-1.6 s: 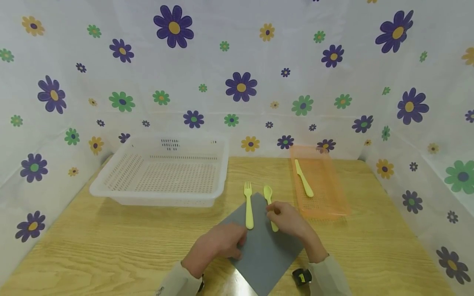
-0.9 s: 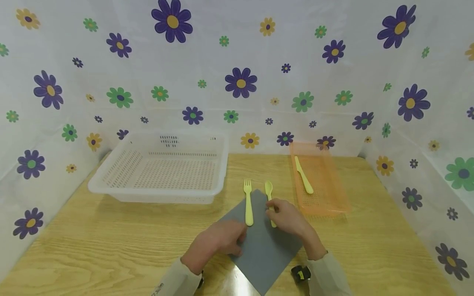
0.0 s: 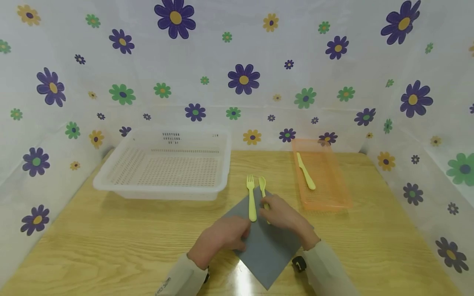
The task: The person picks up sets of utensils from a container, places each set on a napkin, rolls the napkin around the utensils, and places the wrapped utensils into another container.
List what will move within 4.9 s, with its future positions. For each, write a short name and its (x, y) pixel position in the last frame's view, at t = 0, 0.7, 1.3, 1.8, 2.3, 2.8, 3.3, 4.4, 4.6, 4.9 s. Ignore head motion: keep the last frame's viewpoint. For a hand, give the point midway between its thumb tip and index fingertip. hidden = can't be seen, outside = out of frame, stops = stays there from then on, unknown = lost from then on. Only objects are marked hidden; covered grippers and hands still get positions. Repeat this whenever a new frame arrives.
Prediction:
left hand: (236, 236) (235, 236) (236, 236) (237, 236) (236, 235) (238, 236) (251, 224) (283, 182) (285, 178) (288, 180)
right hand: (254, 208) (246, 203) (254, 202) (254, 203) (251, 203) (251, 197) (278, 176) (292, 176) stops

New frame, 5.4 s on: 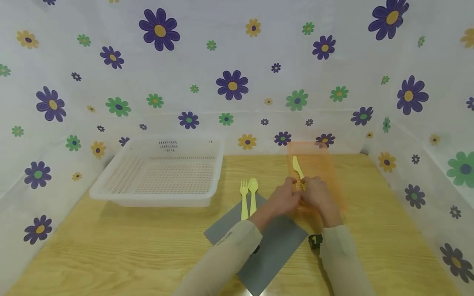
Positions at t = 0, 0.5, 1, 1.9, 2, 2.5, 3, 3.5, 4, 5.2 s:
right hand: (290, 185) (292, 182) (296, 189) (296, 189) (296, 189) (296, 187) (297, 179) (297, 179) (297, 179) (303, 171)

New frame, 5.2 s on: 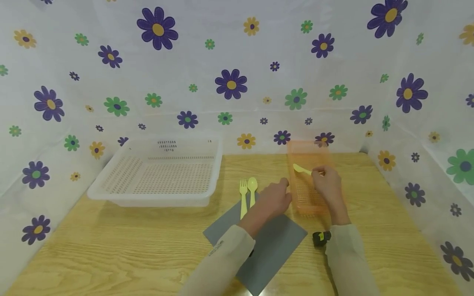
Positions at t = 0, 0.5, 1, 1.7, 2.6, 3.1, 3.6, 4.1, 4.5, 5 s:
yellow plastic knife: (309, 173) (309, 172) (314, 165) (313, 162) (312, 158) (314, 158) (314, 157) (316, 159) (318, 160) (315, 165)
left hand: (278, 187) (284, 197) (281, 207) (256, 222) (239, 222) (228, 230) (226, 238) stops
right hand: (303, 170) (304, 170) (311, 164) (307, 165) (303, 166) (301, 167) stops

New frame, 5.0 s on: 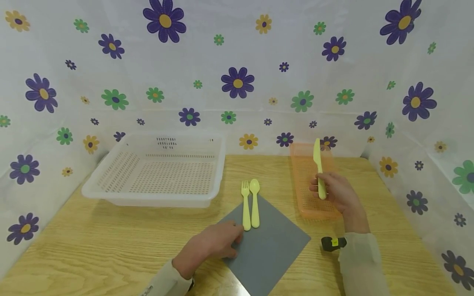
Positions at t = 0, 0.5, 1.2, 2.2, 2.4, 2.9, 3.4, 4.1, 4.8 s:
yellow plastic knife: (319, 169) (315, 169) (298, 178) (279, 195) (276, 201) (272, 206) (269, 207) stops
right hand: (304, 173) (302, 174) (287, 183) (269, 196) (266, 200) (262, 205) (260, 207) (258, 203) (257, 200)

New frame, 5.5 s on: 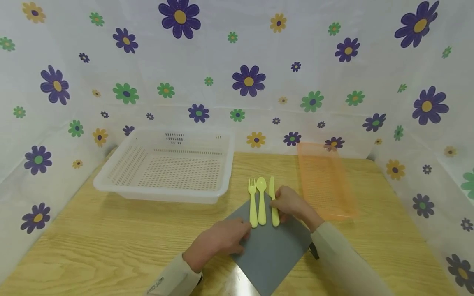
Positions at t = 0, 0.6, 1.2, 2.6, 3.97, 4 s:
yellow plastic knife: (273, 201) (271, 200) (270, 200) (278, 189) stops
right hand: (264, 203) (261, 195) (261, 193) (273, 221) (277, 248) (276, 247)

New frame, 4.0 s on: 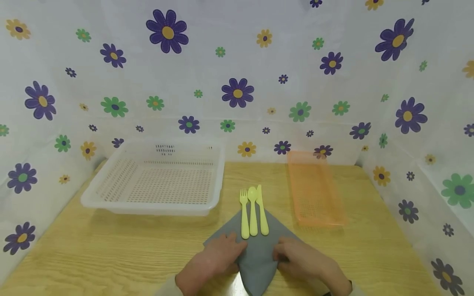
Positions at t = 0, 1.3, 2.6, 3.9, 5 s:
gray napkin: (256, 251) (258, 238) (253, 230) stops
left hand: (231, 253) (229, 243) (223, 229) (226, 229) (225, 233)
right hand: (268, 257) (272, 237) (266, 223) (266, 219) (250, 232)

